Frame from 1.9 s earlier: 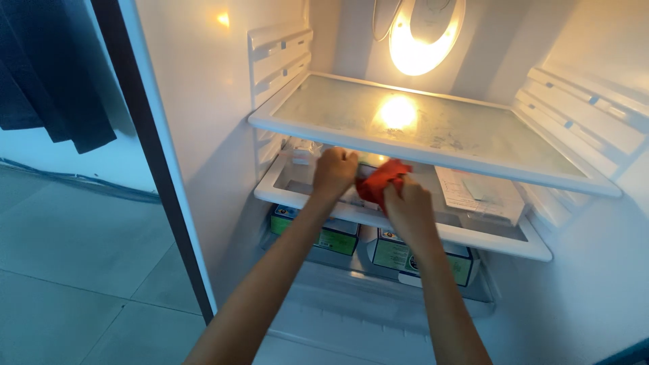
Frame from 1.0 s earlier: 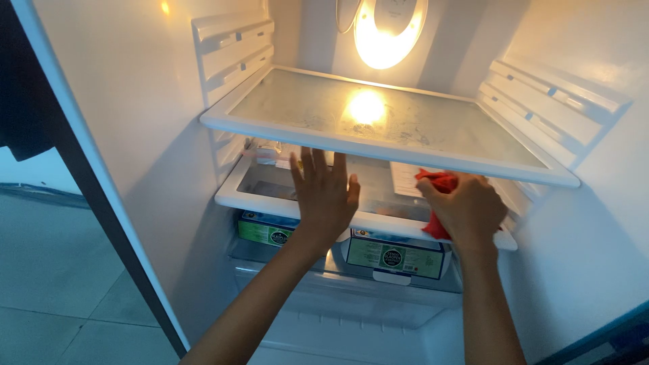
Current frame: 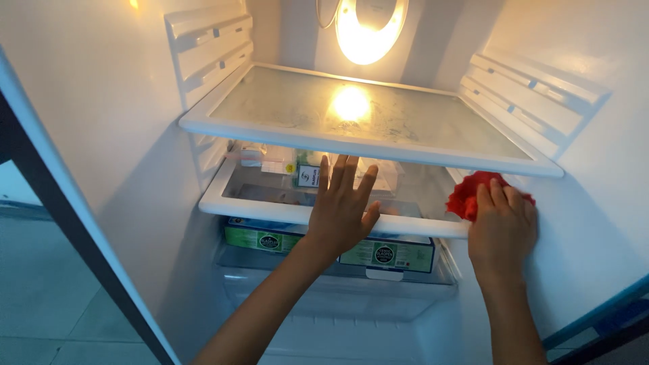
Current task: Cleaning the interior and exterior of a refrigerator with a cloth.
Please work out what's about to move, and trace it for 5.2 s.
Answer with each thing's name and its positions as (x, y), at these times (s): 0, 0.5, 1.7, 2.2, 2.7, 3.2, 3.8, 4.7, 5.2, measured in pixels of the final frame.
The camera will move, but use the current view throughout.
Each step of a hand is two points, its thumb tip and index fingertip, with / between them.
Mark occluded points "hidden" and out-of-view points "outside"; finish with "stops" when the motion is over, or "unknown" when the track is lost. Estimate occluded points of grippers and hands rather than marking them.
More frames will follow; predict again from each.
red cloth: (475, 195) hidden (433, 312) (441, 315) (436, 317) (475, 315) (426, 250) (379, 255) (441, 309)
blue and green box with open flap: (387, 252) (387, 252) (387, 252) (421, 273) (423, 267) (392, 288) (312, 277) (292, 274) (363, 285)
left hand: (377, 206)/(372, 167) (381, 213)/(375, 175) (375, 271)/(353, 238) (369, 252)/(345, 256) (387, 237)/(364, 241) (345, 281)/(331, 260) (248, 274)/(261, 277) (224, 272)/(246, 277) (308, 268)/(281, 248)
right hand: (480, 217)/(483, 188) (442, 161)/(442, 158) (443, 326)/(440, 300) (451, 303)/(445, 287) (447, 305)/(440, 291) (487, 297)/(484, 282) (399, 266)/(407, 240) (367, 256)/(359, 241) (419, 327)/(426, 305)

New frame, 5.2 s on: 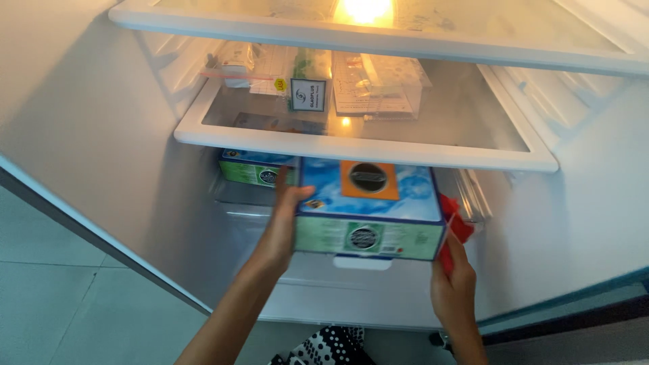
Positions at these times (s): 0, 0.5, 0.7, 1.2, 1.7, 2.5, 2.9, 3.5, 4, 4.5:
red cloth: (453, 229) (452, 278) (434, 276) (369, 259) (357, 225) (309, 249) (325, 197) (242, 155) (275, 148) (258, 151)
blue and green box with open flap: (368, 206) (423, 191) (425, 189) (399, 179) stops
blue and green box: (256, 169) (256, 169) (256, 169) (256, 169) (263, 167) (252, 191) (240, 246) (231, 260) (220, 264) (221, 261)
left hand: (307, 190)/(283, 168) (376, 146)/(369, 145) (380, 150)/(366, 153) (375, 167)/(355, 151) (245, 154)/(201, 128) (220, 208)/(210, 199) (179, 263)/(178, 246) (165, 275)/(182, 252) (141, 273)/(158, 257) (141, 269)/(161, 256)
right hand: (427, 246)/(439, 225) (477, 272)/(462, 261) (456, 266)/(446, 256) (394, 245)/(386, 228) (376, 210)/(373, 193) (333, 214)/(320, 213) (351, 158)/(346, 151) (241, 163)/(230, 144) (266, 146)/(249, 134) (241, 170)/(221, 158)

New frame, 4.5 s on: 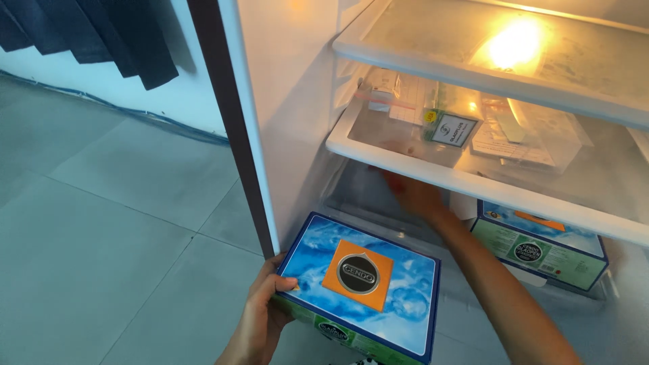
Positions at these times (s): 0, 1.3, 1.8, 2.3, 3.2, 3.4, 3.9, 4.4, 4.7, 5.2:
red cloth: (393, 182) (491, 334) (447, 291) (443, 269) hidden hidden hidden hidden hidden hidden
blue and green box: (355, 286) (386, 270) (393, 206) (398, 193) (377, 172) stops
left hand: (291, 272)/(288, 262) (320, 262)/(314, 254) (338, 193)/(345, 197) (372, 178)/(338, 164) outside unknown
right hand: (370, 197)/(356, 181) (503, 303)/(496, 272) (437, 255)/(463, 222) (439, 218)/(466, 195) unknown

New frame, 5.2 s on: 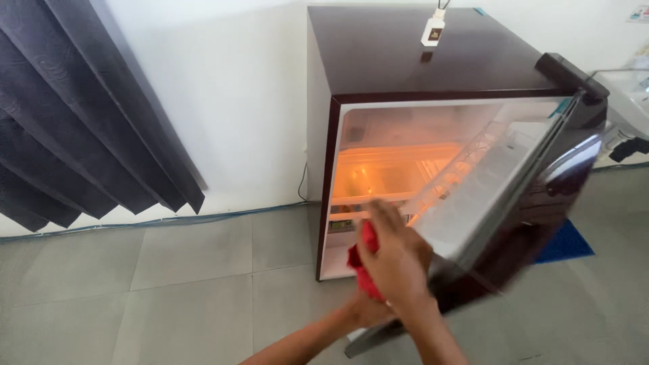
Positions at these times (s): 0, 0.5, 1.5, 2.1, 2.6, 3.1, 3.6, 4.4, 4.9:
red cloth: (365, 262) (364, 244) (468, 193) (380, 111) (421, 108) (575, 94) (392, 106) (408, 121) (504, 129)
maroon refrigerator door: (497, 218) (444, 192) (427, 192) (438, 180) stops
left hand: (415, 312)/(417, 278) (358, 214)/(338, 187) (342, 185)/(316, 150) (331, 110)/(302, 84) (337, 113)/(316, 79) (328, 118)/(316, 77) (325, 114)/(324, 84) (322, 112)/(327, 93) (315, 111)/(321, 91)
right hand: (363, 219)/(372, 203) (359, 208)/(367, 197) (515, 195)/(489, 180) (368, 131)/(373, 113) (391, 121)/(398, 112) (567, 102)/(568, 95) (366, 145)/(368, 113) (391, 171)/(390, 137) (439, 163)/(469, 137)

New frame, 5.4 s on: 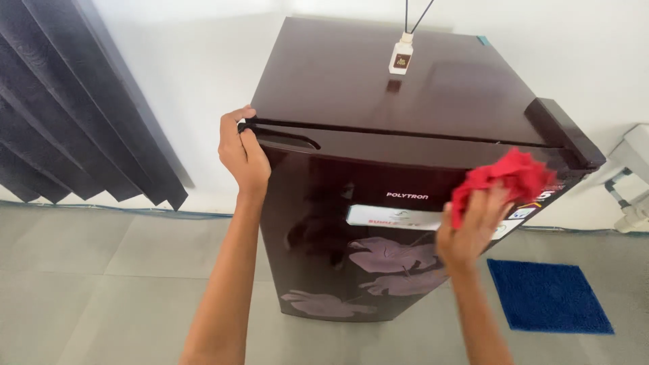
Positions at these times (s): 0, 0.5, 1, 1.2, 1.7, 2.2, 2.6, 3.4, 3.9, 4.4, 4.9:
red cloth: (504, 182) (292, 154) (438, 149) (338, 146) (285, 201) (288, 232) (266, 213) (511, 211) (521, 222) (424, 207) (417, 324)
left hand: (243, 133)/(250, 114) (240, 133)/(251, 117) (223, 144)/(229, 118) (218, 146)/(222, 120) (193, 164)/(191, 138) (204, 172)/(202, 144) (190, 173)/(191, 144) (317, 188)/(298, 155) (321, 169)/(311, 147) (321, 168)/(307, 143) (329, 182)/(308, 153)
right hand: (448, 203)/(478, 186) (267, 194)/(263, 168) (393, 173)/(430, 148) (293, 181)/(308, 145) (304, 222)/(277, 203) (314, 243)/(280, 232) (277, 232)/(252, 215) (469, 214)/(507, 222) (487, 225)/(509, 224) (404, 237)/(410, 222) (443, 310)/(434, 308)

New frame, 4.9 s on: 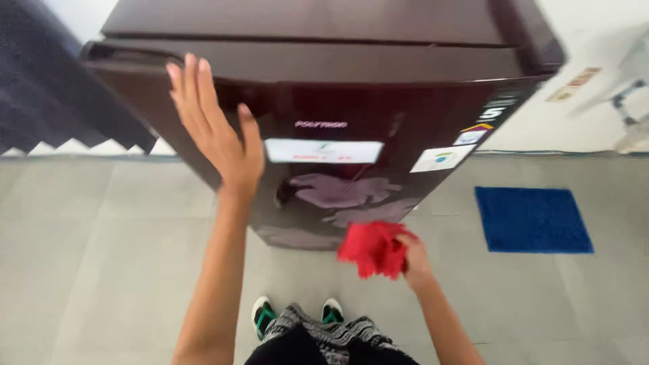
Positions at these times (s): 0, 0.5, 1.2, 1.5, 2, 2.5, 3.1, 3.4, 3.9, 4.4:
red cloth: (374, 248) (401, 176) (216, 158) (254, 184) (271, 205) (225, 157) (293, 167) (230, 213) (201, 215) (227, 227)
left hand: (239, 102)/(201, 64) (183, 184)/(140, 159) (126, 175)/(105, 150) (125, 176)/(107, 152) (123, 189)/(107, 162) (165, 159)/(156, 133) (150, 175)/(144, 151) (200, 211)/(187, 180) (193, 196)/(218, 194) (205, 199)/(217, 204)
right hand: (398, 235)/(391, 234) (392, 186)/(402, 170) (218, 164)/(186, 143) (262, 197)/(245, 187) (276, 213)/(258, 207) (256, 148)/(207, 148) (278, 193)/(274, 174) (244, 195)/(241, 182) (225, 228)/(245, 186) (241, 217)/(218, 217)

